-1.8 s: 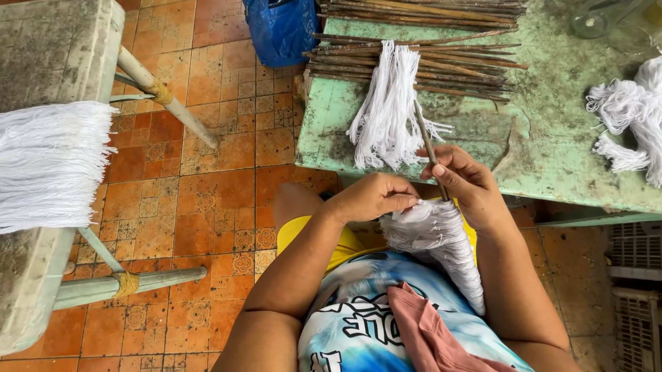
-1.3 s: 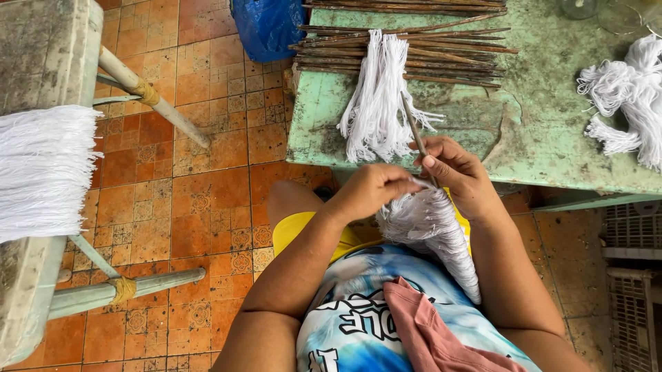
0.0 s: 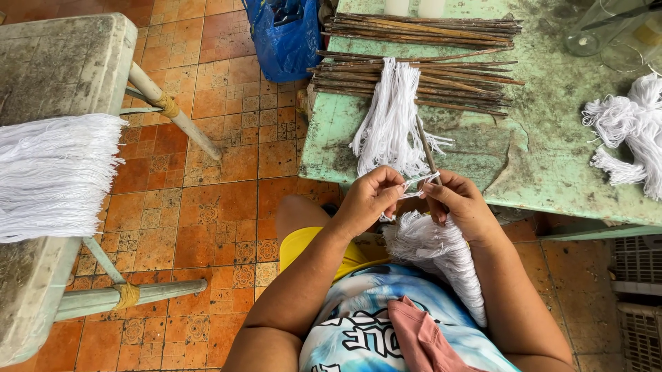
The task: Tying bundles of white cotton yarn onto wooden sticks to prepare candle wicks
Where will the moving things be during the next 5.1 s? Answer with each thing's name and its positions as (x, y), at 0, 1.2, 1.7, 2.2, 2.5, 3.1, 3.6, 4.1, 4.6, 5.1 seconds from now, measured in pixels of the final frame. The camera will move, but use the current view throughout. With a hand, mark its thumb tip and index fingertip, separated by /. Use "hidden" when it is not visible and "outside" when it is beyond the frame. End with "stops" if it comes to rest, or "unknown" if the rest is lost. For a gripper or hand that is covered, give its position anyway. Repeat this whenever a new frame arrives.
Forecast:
wooden stick strung with white yarn wicks: (443, 229) (437, 229) (442, 232) (439, 236) (441, 236) (437, 234) (448, 239) (479, 234) (436, 238) (444, 234)
left hand: (402, 188)/(403, 186) (404, 183)/(398, 193) (418, 223)/(419, 214) (424, 232)/(419, 225) (417, 223)/(416, 217) (410, 229)/(410, 225) (385, 243)/(392, 223) (347, 238)/(347, 237) (315, 189)/(308, 192) (362, 184)/(355, 184)
right hand: (425, 186)/(422, 193) (426, 190)/(418, 193) (432, 227)/(427, 199) (439, 228)/(427, 200) (437, 235)/(429, 201) (438, 225)/(423, 201) (440, 212)/(435, 189) (467, 190)/(465, 176) (410, 203)/(417, 181) (420, 199)/(429, 188)

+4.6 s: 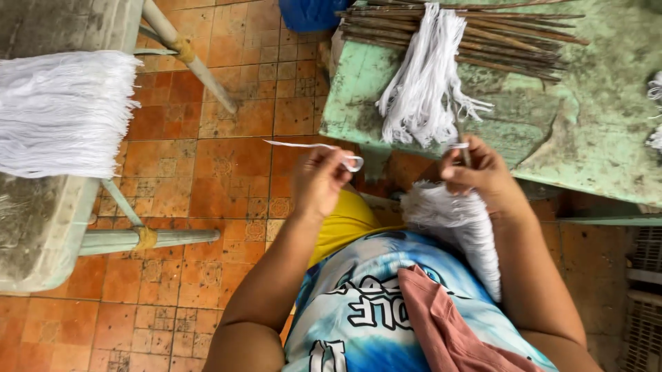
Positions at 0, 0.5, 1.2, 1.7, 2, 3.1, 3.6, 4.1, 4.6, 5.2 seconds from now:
wooden stick strung with white yarn wicks: (468, 214) (477, 211) (465, 213) (466, 212) (462, 210) (463, 221) (466, 218) (464, 216) (474, 215) (481, 214)
left hand: (341, 152)/(333, 155) (393, 149)/(386, 150) (392, 155)/(389, 155) (391, 148)/(388, 150) (385, 156)/(383, 158) (434, 183)/(431, 175) (429, 171)/(430, 170) (438, 172)/(439, 172) (437, 173)/(436, 176) (420, 156)/(420, 158)
right hand: (444, 175)/(455, 152) (455, 172)/(467, 159) (436, 183)/(452, 171) (441, 179)/(454, 169) (436, 172)/(447, 168) (434, 189)/(444, 172) (438, 177)/(450, 168) (443, 175)/(450, 168) (457, 170)/(462, 161) (468, 170)/(472, 161)

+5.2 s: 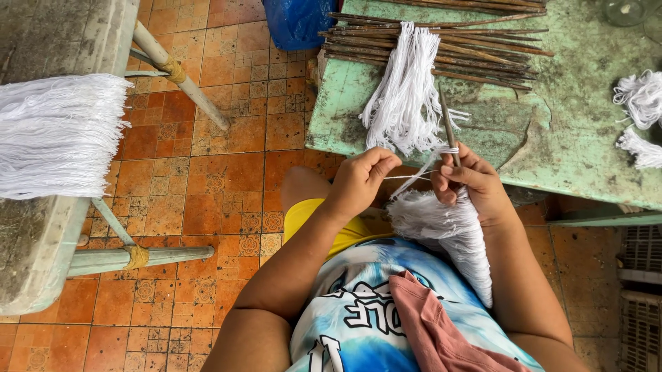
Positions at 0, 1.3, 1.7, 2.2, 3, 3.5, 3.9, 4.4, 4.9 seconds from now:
wooden stick strung with white yarn wicks: (458, 212) (437, 223) (431, 224) (450, 217) (448, 218) (448, 219) (448, 219) (441, 212) (446, 215)
left hand: (398, 158)/(399, 161) (385, 110)/(387, 115) (400, 179)/(399, 179) (398, 157)/(407, 166) (401, 163)/(407, 172) (410, 171)/(409, 173) (413, 173)/(411, 174) (403, 163)/(409, 169) (426, 210)/(426, 203)
right hand: (444, 171)/(447, 162) (415, 188)/(412, 176) (409, 188)/(403, 182) (432, 166)/(432, 164) (425, 163)/(426, 171) (423, 162)/(424, 174) (423, 164)/(423, 173) (431, 176)/(429, 189) (452, 202)/(430, 183)

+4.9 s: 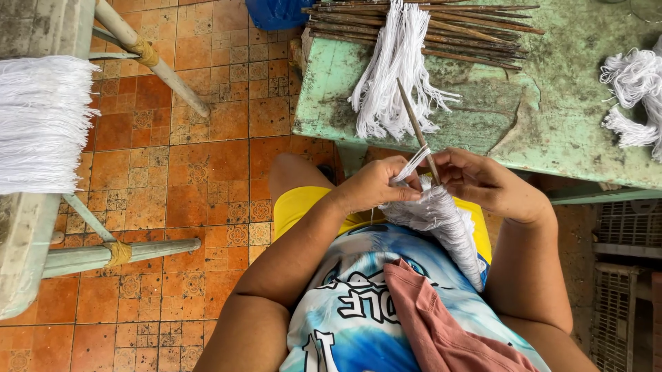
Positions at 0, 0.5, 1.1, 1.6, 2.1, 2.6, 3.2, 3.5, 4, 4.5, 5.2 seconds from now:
left hand: (418, 197)/(418, 190) (430, 210)/(427, 193) (411, 190)/(407, 185) (421, 189)/(413, 181) (412, 163)/(412, 164) (417, 169)/(410, 172) (419, 198)/(413, 184) (404, 186)/(401, 180) (403, 176)/(395, 179) (401, 160)/(395, 161) (411, 165)/(406, 166)
right hand: (445, 188)/(423, 169) (440, 192)/(422, 172) (422, 192)/(416, 164) (425, 191)/(422, 162) (426, 184)/(420, 164) (427, 188)/(420, 165) (435, 188)/(424, 161) (430, 192)/(420, 158) (426, 186)/(419, 156) (431, 198)/(422, 158) (429, 203)/(416, 158)

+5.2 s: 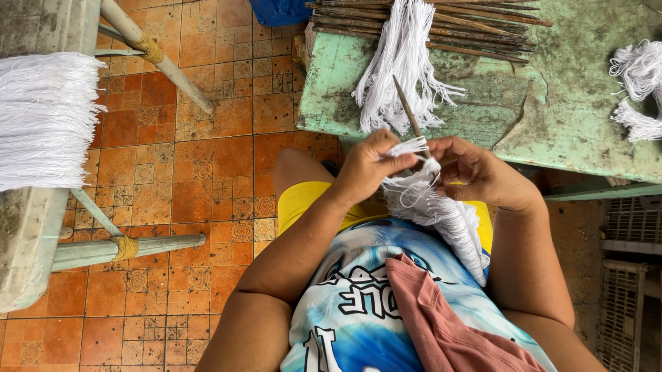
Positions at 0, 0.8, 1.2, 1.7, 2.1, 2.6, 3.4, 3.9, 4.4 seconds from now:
left hand: (416, 159)/(411, 160) (398, 137)/(395, 149) (426, 188)/(421, 165) (405, 166)/(409, 161) (404, 160)/(408, 159) (417, 177)/(411, 167) (397, 146)/(402, 150) (404, 150)/(407, 151) (403, 150)/(407, 152)
right hand: (434, 197)/(421, 152) (416, 169)/(415, 176) (423, 170)/(424, 172) (410, 167)/(417, 169) (412, 168)/(421, 170) (419, 172)/(421, 168) (413, 160)/(417, 166) (424, 159)/(430, 167) (418, 158)/(425, 165)

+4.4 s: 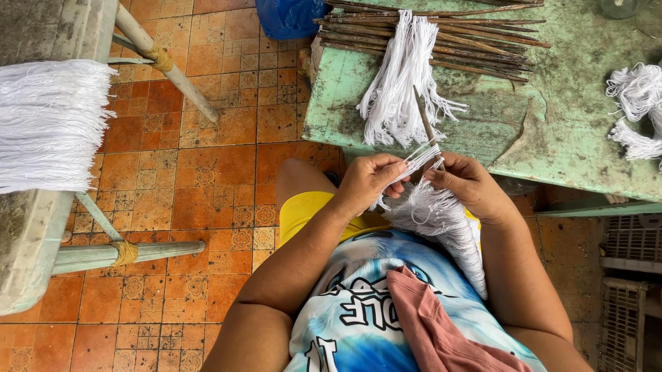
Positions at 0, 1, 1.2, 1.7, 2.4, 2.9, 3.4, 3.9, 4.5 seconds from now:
left hand: (405, 163)/(409, 165) (408, 167)/(408, 167) (409, 167)/(408, 167) (403, 162)/(404, 165) (407, 161)/(404, 164) (404, 161)/(402, 165) (408, 166)/(407, 168) (406, 165)/(405, 168) (394, 150)/(395, 157)
right hand: (421, 171)/(427, 178) (424, 162)/(430, 169) (422, 164)/(430, 171) (423, 164)/(427, 169) (414, 163)/(415, 166) (412, 166)/(418, 177) (411, 167)/(417, 173) (414, 164)/(421, 175) (428, 162)/(420, 168)

